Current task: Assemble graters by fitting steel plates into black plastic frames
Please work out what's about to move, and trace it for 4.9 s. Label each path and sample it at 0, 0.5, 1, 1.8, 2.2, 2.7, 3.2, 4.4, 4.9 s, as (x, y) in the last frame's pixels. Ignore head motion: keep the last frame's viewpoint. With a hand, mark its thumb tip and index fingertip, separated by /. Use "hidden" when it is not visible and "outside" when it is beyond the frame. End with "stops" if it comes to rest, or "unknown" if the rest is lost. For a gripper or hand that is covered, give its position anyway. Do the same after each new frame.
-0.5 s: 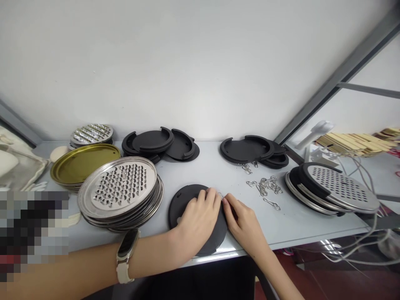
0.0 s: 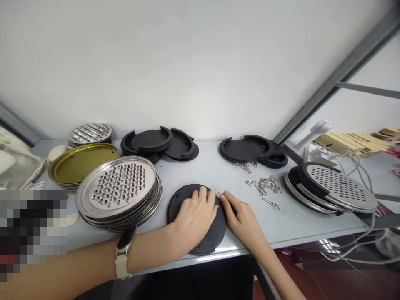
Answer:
left hand: (212, 206)/(209, 202) (215, 204)/(210, 203) (215, 205)/(209, 203) (215, 206)/(209, 204) (215, 206)/(211, 196) (213, 207)/(222, 190) stops

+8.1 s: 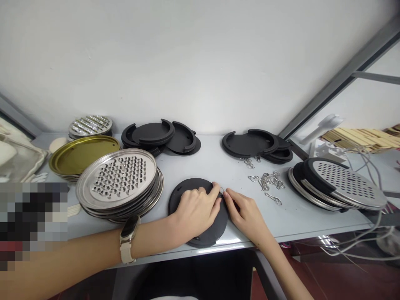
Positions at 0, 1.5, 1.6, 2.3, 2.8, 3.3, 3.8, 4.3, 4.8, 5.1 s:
left hand: (217, 200)/(215, 186) (212, 201)/(220, 186) (213, 201)/(222, 186) (218, 198)/(222, 186) (219, 198)/(222, 188) (219, 198)/(222, 190) (218, 198)/(220, 191) (219, 199)/(218, 195) (217, 199)/(216, 198) (217, 200)/(215, 198)

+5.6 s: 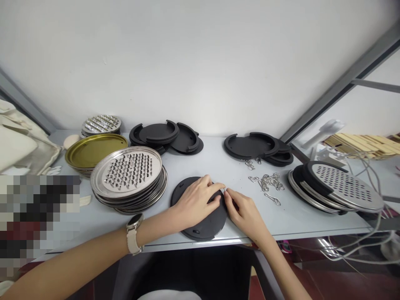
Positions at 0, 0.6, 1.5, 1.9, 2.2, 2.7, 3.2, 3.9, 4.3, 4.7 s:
right hand: (225, 194)/(227, 205) (225, 194)/(228, 207) (225, 194)/(230, 204) (225, 195)/(230, 206) (225, 195)/(231, 206) (224, 195)/(231, 206) (224, 195)/(230, 206) (223, 197)/(229, 205) (223, 197)/(230, 206) (223, 196)/(222, 196)

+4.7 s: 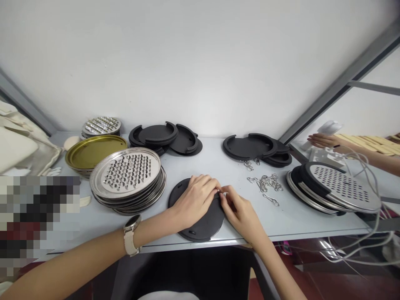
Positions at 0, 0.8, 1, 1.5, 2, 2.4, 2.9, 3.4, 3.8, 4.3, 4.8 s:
left hand: (216, 189)/(220, 194) (216, 198)/(220, 190) (217, 197)/(221, 192) (216, 197)/(220, 192) (216, 197)/(221, 192) (217, 197)/(221, 192) (217, 197)/(221, 192) (218, 198)/(222, 193) (217, 202)/(222, 196) (211, 204)/(209, 200) (208, 206)/(205, 203)
right hand: (221, 197)/(220, 196) (222, 191)/(223, 202) (223, 192)/(222, 202) (223, 194)/(222, 203) (222, 195)/(224, 205) (221, 195)/(226, 207) (221, 196)/(228, 208) (221, 197)/(228, 210) (220, 198)/(223, 210) stops

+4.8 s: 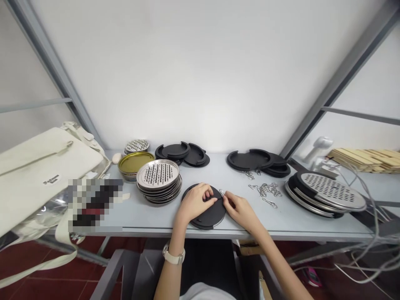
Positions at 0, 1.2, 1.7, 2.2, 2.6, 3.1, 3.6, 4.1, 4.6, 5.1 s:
right hand: (224, 198)/(226, 207) (223, 195)/(226, 200) stops

